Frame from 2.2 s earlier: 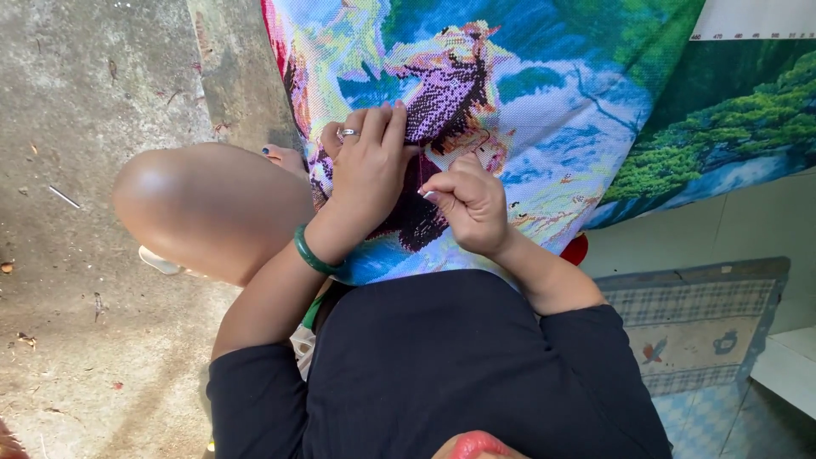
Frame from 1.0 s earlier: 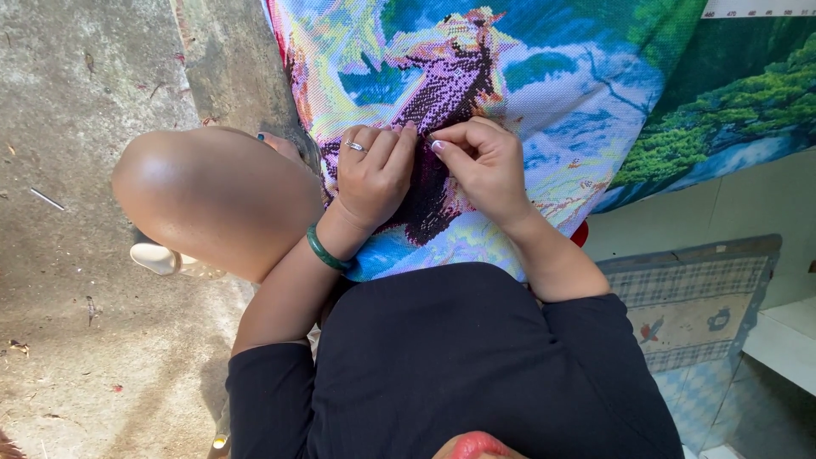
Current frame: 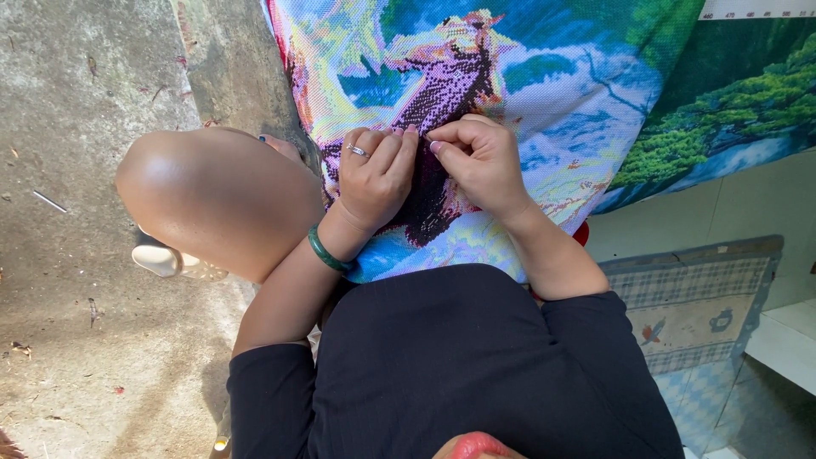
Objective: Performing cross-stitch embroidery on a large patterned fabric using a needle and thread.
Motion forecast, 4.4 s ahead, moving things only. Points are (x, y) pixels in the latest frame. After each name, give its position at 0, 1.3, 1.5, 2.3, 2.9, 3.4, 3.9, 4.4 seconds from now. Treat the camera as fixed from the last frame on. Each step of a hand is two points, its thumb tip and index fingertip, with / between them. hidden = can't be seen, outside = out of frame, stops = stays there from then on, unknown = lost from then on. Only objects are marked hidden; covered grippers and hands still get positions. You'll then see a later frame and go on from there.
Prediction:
needle with red thread: (425, 139) (426, 140) (425, 140) (428, 140) (427, 144) (430, 139) (449, 116) (654, 187)
left hand: (416, 129)/(418, 131) (431, 140)/(416, 129) (429, 137)/(415, 125) (419, 139)/(421, 133) stops
right hand: (436, 146)/(427, 138) (434, 138)/(428, 137) (433, 136)/(427, 138) (438, 128)/(432, 138) (431, 137)/(429, 147) (433, 125)/(426, 114) (448, 113)/(444, 111) (696, 208)/(750, 182)

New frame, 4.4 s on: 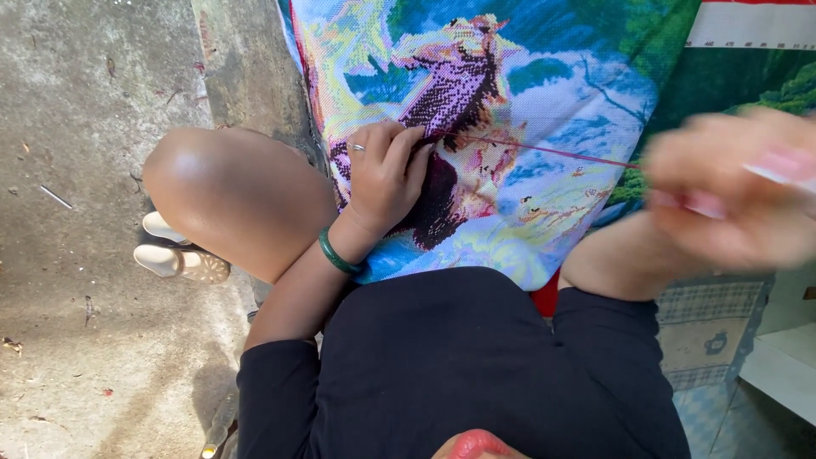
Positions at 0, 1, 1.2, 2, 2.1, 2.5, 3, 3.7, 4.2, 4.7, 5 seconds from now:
needle with red thread: (653, 179) (444, 138) (438, 135) (439, 133) (439, 133) (438, 132) (440, 136) (441, 136) (422, 133) (744, 25) (737, 28)
left hand: (426, 143)/(421, 126) (428, 122)/(425, 126) (428, 123)/(427, 130) (433, 128)/(432, 129) (433, 128)/(432, 130) (433, 128)/(432, 129) (432, 129)/(435, 132) (429, 133)/(436, 134) (415, 159)/(420, 133) (413, 155)/(418, 134) (426, 147)/(423, 128)
right hand: (693, 198)/(741, 170) (448, 139)/(451, 136) (442, 136)/(443, 133) (443, 137)/(443, 137) (443, 137)/(444, 136) (442, 135)/(442, 133) (442, 130)/(445, 138) (440, 125)/(445, 135) (433, 123)/(431, 130) outside/(791, 3) (806, 12)/(774, 9)

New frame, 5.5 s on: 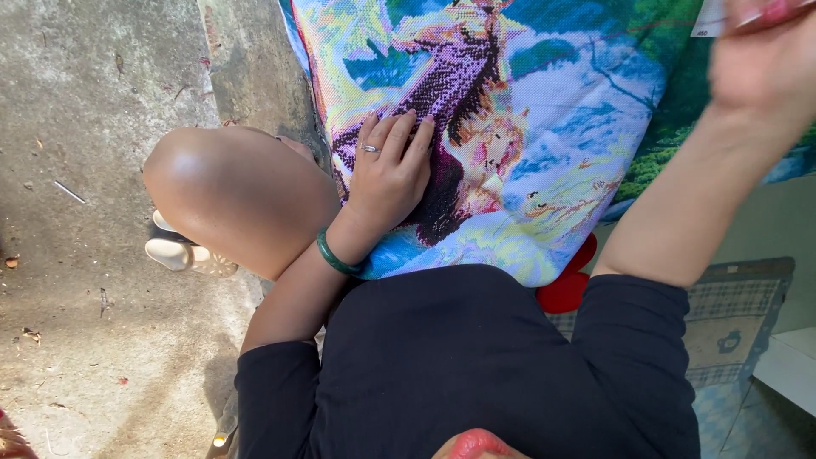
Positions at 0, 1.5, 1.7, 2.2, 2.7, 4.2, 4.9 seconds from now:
needle with red thread: (746, 18) (448, 139) (445, 130) (440, 123) hidden (442, 139) (442, 138)
left hand: (426, 147)/(430, 119) (429, 146)/(419, 125) (422, 135)/(417, 118) (421, 137)/(399, 99) (421, 140)/(421, 125) (427, 134)/(431, 135) (433, 130)/(437, 135)
right hand: outside (447, 138)/(439, 88) (448, 117)/(437, 94) (451, 103)/(440, 116) (438, 109)/(442, 80) (451, 148)/(445, 140) (457, 152)/(445, 144)

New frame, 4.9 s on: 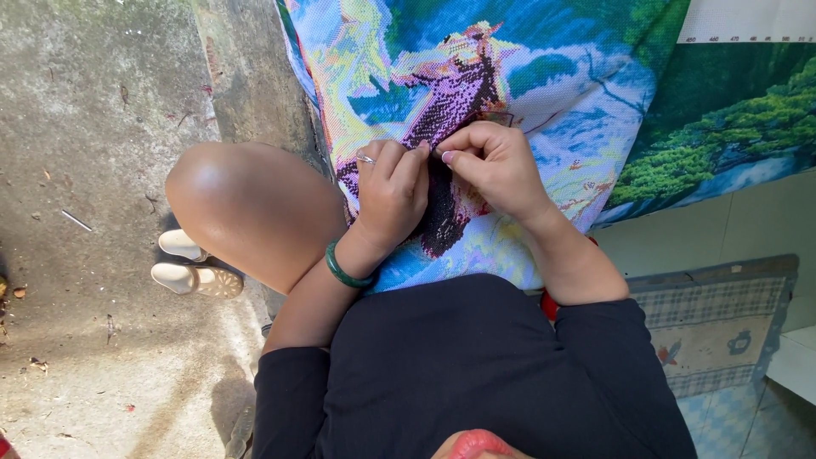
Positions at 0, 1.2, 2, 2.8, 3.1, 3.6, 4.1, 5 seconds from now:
needle with red thread: (435, 152) (437, 151) (423, 146) (777, 175) (442, 154) (431, 150) (428, 152) (430, 159)
left hand: (426, 145)/(430, 149) (431, 150)/(433, 144) (422, 157)/(418, 158) (419, 150)/(413, 132) (416, 145)/(415, 144) (417, 148)/(420, 153) stops
right hand: (450, 165)/(438, 157) (444, 140)/(441, 151) (430, 133)/(425, 137) (792, 155)/(751, 156) (463, 154)/(453, 155) (441, 157)/(435, 151) (439, 157)/(429, 153) (434, 159)/(434, 158)

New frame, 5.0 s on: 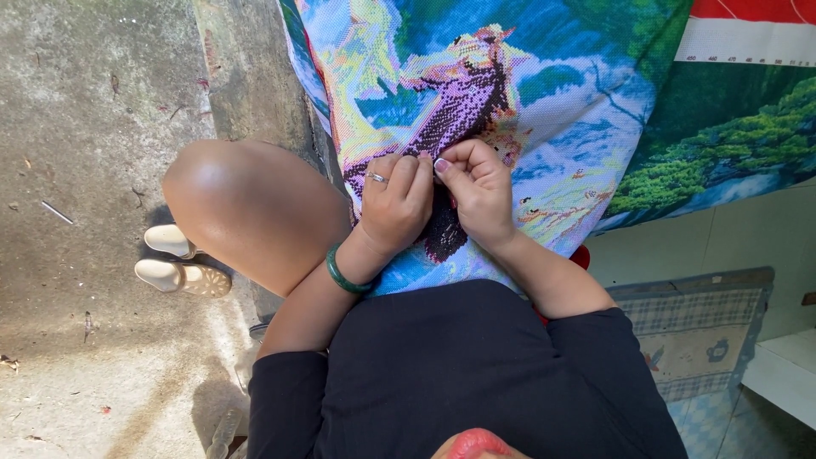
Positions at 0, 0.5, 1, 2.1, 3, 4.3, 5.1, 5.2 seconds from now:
needle with red thread: (435, 161) (434, 161) (436, 163) (443, 163) (444, 159) (749, 152) (437, 159) (438, 159)
right hand: (438, 161)/(439, 160) (439, 159)/(440, 160) (438, 163)/(440, 164) (451, 165)/(448, 162) (445, 165)/(448, 164) (806, 177)/(733, 139) (447, 164)/(438, 160) (448, 164)/(439, 158)

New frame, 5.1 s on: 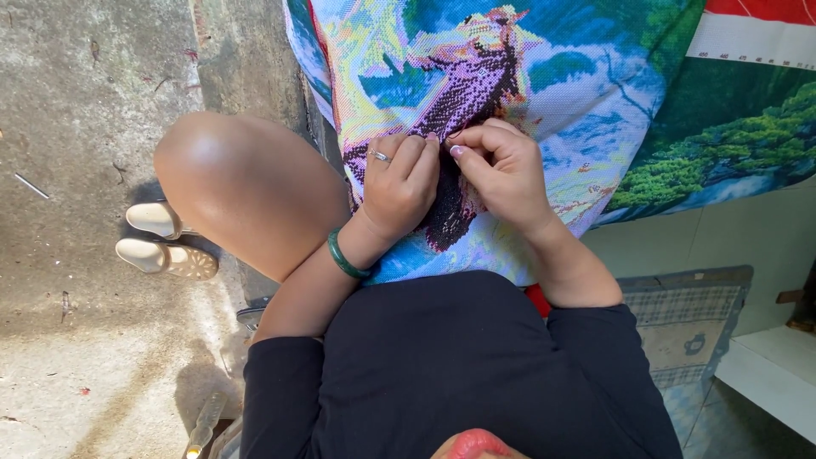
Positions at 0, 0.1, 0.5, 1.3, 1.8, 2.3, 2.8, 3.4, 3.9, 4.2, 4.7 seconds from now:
needle with red thread: (446, 144) (447, 144) (447, 143) (445, 146) (453, 153) (448, 148) (444, 143) (444, 144) (444, 144) (440, 143) (584, 135)
left hand: (441, 136)/(440, 142) (441, 136)/(440, 142) (441, 135)/(442, 146) (444, 142)/(441, 141) (438, 147)/(435, 141) (438, 143)/(433, 137) (436, 140)/(435, 140) (441, 141)/(442, 143) (437, 142)/(438, 140) (436, 144)/(437, 140) (427, 148)/(416, 136)
right hand: (455, 150)/(447, 145) (457, 150)/(448, 143) (458, 152)/(447, 147) (448, 147)/(451, 142) (473, 146)/(461, 153) outside/(797, 184) (453, 151)/(449, 143) (455, 150)/(447, 144) (449, 145)/(446, 145) (445, 134)/(466, 120) (602, 126)/(589, 134)

